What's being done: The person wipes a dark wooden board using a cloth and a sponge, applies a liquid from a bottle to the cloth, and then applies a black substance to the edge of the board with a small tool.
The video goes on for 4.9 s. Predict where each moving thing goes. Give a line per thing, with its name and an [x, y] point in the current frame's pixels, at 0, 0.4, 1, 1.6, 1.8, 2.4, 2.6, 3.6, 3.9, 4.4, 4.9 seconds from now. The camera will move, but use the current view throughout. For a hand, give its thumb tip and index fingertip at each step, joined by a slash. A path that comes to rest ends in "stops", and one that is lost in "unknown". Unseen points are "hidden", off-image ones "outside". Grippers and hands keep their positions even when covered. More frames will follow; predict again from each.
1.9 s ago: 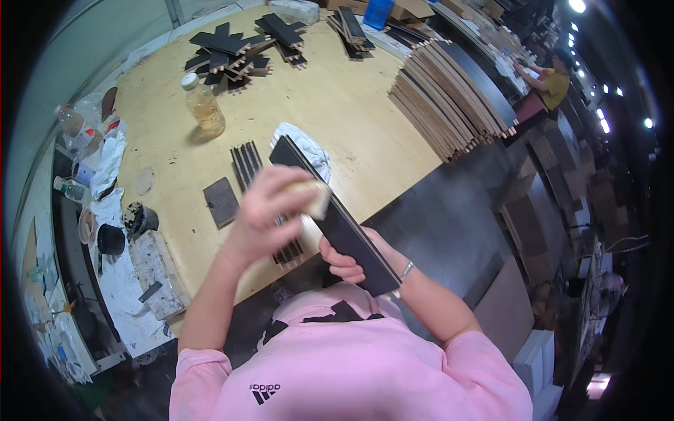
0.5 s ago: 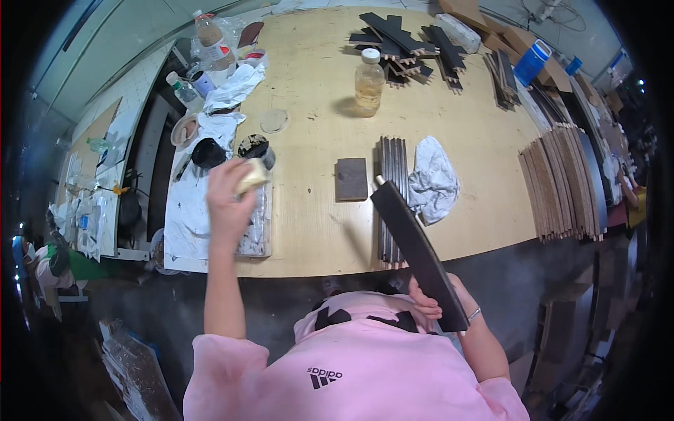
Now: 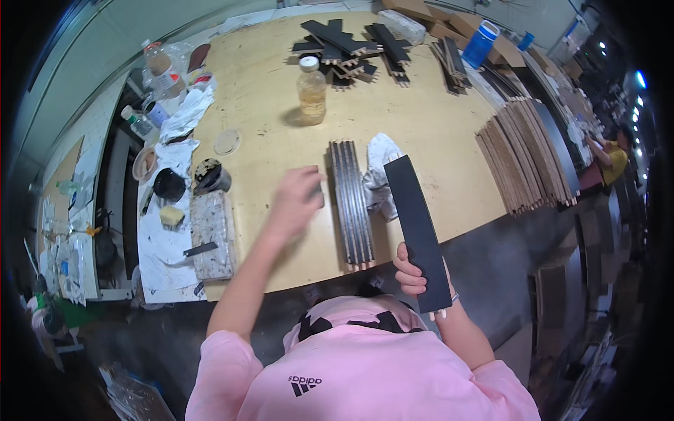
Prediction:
dark wooden board with dowels: [418, 234] [453, 236] [432, 250] [454, 201] [463, 191] [439, 207] [434, 223] [453, 205] [434, 223] [412, 231] [400, 231]
stained white cloth: [380, 171] [387, 171] [373, 158] [397, 248] [388, 255] [377, 187] [420, 179] [395, 183] stops
left hand: [317, 198]/[319, 178] [382, 189]/[395, 172] [376, 164]/[385, 147] [415, 245]/[409, 217] [394, 260]/[395, 229] [368, 162]/[373, 152] [426, 178]/[432, 154] [399, 222]/[402, 217] [365, 211]/[374, 209] [186, 247]/[184, 242] [174, 231]/[175, 211]
right hand: [421, 248]/[410, 258] [450, 248]/[440, 257] [432, 265]/[428, 284] [454, 208]/[455, 209] [463, 203]/[470, 206] [445, 217]/[448, 200] [439, 218]/[442, 200] [459, 208]/[461, 199] [444, 221]/[427, 223] [426, 230]/[405, 231] [415, 229]/[391, 230]

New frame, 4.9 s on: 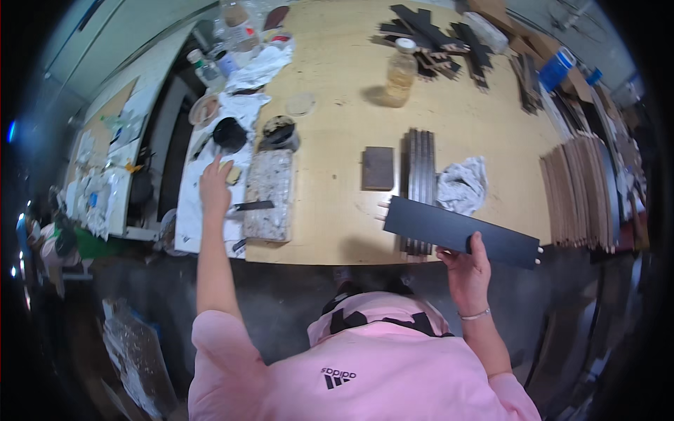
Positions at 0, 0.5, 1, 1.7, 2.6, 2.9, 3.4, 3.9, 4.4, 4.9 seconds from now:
dark wooden board with dowels: [463, 233] [477, 234] [494, 241] [497, 244] [498, 244] [505, 237] [497, 231] [506, 223] [492, 230] [471, 253]
yellow sponge: [232, 176] [327, 192] [411, 222] [406, 212] [389, 203] [400, 216] [471, 252] [449, 284] [444, 240] [429, 186]
left hand: [220, 184]/[225, 164] [320, 209]/[313, 175] [406, 238]/[424, 209] [402, 222]/[407, 193] [390, 220]/[396, 192] [396, 228]/[399, 199] [462, 269]/[481, 241] [442, 294]/[463, 269] [434, 254]/[463, 228] [417, 199]/[441, 171]
right hand: [478, 234]/[455, 230] [489, 235]/[468, 228] [498, 239]/[490, 231] [503, 243]/[496, 235] [504, 245]/[496, 239] [511, 229]/[515, 216] [501, 220]/[498, 208] [510, 212]/[510, 204] [493, 237]/[487, 215] [473, 270]/[463, 242]

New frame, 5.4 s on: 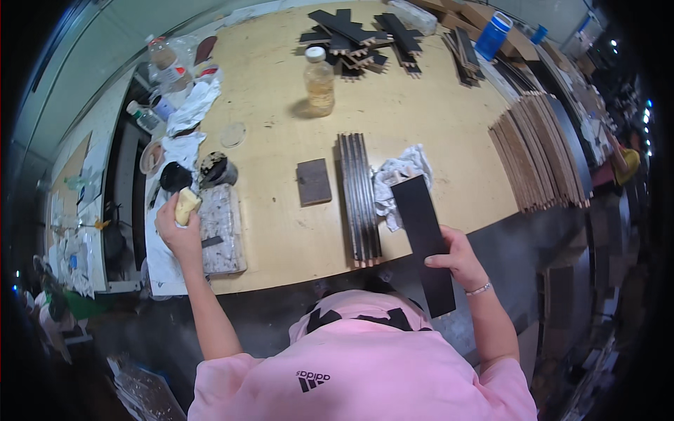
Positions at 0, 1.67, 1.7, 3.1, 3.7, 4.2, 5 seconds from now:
dark wooden board with dowels: [424, 245] [455, 230] [454, 230] [400, 253] [392, 241] [403, 244] [435, 219]
yellow sponge: [186, 205] [187, 225] [187, 225] [187, 225] [183, 227] [325, 210] [421, 265]
left hand: [191, 215]/[180, 195] [415, 268]/[416, 265] [414, 267]/[416, 263] [303, 197]/[304, 178] [186, 238]/[178, 229] [313, 225]/[306, 195] [406, 280]/[420, 259]
right hand: [427, 262]/[419, 236] [471, 217]/[446, 207] [467, 216]/[444, 206] [412, 252]/[414, 263] [405, 240]/[393, 248] [417, 242]/[405, 254] [449, 216]/[437, 224]

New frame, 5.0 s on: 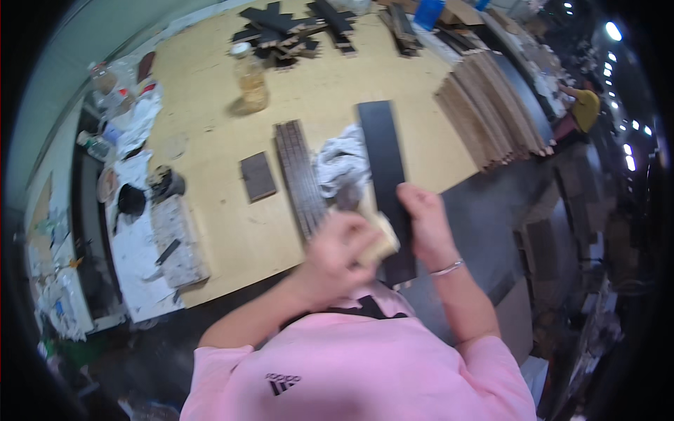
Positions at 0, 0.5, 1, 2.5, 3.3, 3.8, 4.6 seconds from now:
dark wooden board with dowels: [388, 192] [392, 167] [399, 166] [443, 180] [435, 174] [455, 175] [366, 170]
yellow sponge: [375, 240] [359, 265] [339, 266] [143, 247] stops
stained white cloth: [342, 165] [342, 165] [342, 165] [386, 162] [377, 213] [344, 185] [352, 157]
left hand: [367, 259]/[375, 234] [351, 281]/[365, 260] [335, 281]/[346, 259] [363, 178]/[385, 160] [356, 225]/[373, 218] [326, 194]/[333, 172] [162, 254]/[159, 249]
right hand: [402, 185]/[391, 196] [405, 157]/[388, 163] [416, 152]/[398, 156] [451, 176]/[444, 170] [438, 164]/[437, 160] [466, 167]/[460, 162] [376, 159]/[365, 159]

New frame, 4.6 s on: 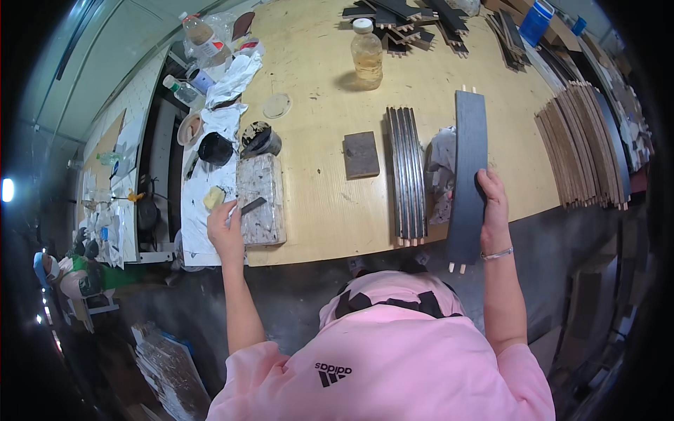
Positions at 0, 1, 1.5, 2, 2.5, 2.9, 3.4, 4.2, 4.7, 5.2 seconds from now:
dark wooden board with dowels: [469, 177] [406, 161] [405, 163] [405, 163] [404, 163] [416, 149] [442, 151] [480, 177] [501, 177] [500, 170]
stained white cloth: [442, 172] [442, 172] [442, 172] [442, 172] [442, 172] [442, 172] [442, 172] [442, 172] [468, 167] [490, 179]
small flat dark scraper blade: [250, 207] [412, 217] [416, 217] [417, 221] [412, 231] [258, 193] [255, 198] [250, 206] stops
left hand: [235, 210]/[234, 204] [404, 217]/[407, 211] [409, 218]/[409, 212] [412, 219]/[410, 215] [401, 225]/[401, 222] [254, 196]/[254, 194] [280, 192]/[275, 186] [432, 198]/[429, 194] [458, 142]/[455, 137] [483, 153]/[481, 151]
right hand: [481, 168]/[470, 166] [408, 152]/[418, 143] [406, 152]/[414, 144] [407, 153]/[416, 145] [405, 153]/[414, 147] [421, 144]/[428, 140] [452, 147]/[455, 144] [489, 173]/[484, 169] [495, 171]/[499, 160] [492, 165]/[490, 151]

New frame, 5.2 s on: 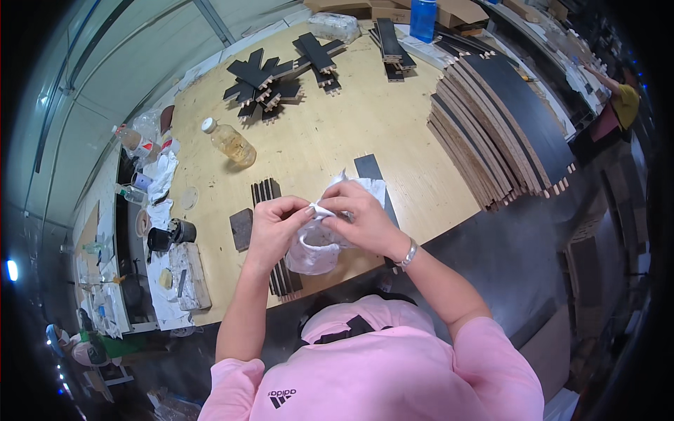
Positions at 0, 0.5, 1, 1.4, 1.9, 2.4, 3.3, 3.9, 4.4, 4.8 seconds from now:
stained white cloth: [321, 234] [320, 239] [274, 238] [218, 241] [219, 223] [252, 223] [254, 219] [220, 236] [262, 197] [348, 212]
white-capped bottle of yellowish liquid: [231, 143] [231, 143] [231, 143] [234, 140] [216, 175] [276, 190] [282, 169] [240, 133] [247, 135] [247, 135]
left hand: [308, 211]/[311, 208] [298, 238]/[298, 221] [255, 237]/[267, 227] [205, 249]/[213, 234] [220, 222]/[223, 212] [245, 212]/[254, 198] [245, 209]/[258, 198] [207, 234]/[216, 221] [259, 204]/[263, 179] [371, 241]/[394, 230]
right hand: [329, 216]/[324, 203] [299, 201]/[302, 213] [285, 180]/[282, 181] [239, 154]/[251, 119] [246, 190]/[236, 155] [297, 202]/[282, 180] [303, 177]/[286, 161] [246, 149]/[255, 113] [378, 254]/[404, 231] [386, 262]/[408, 249]

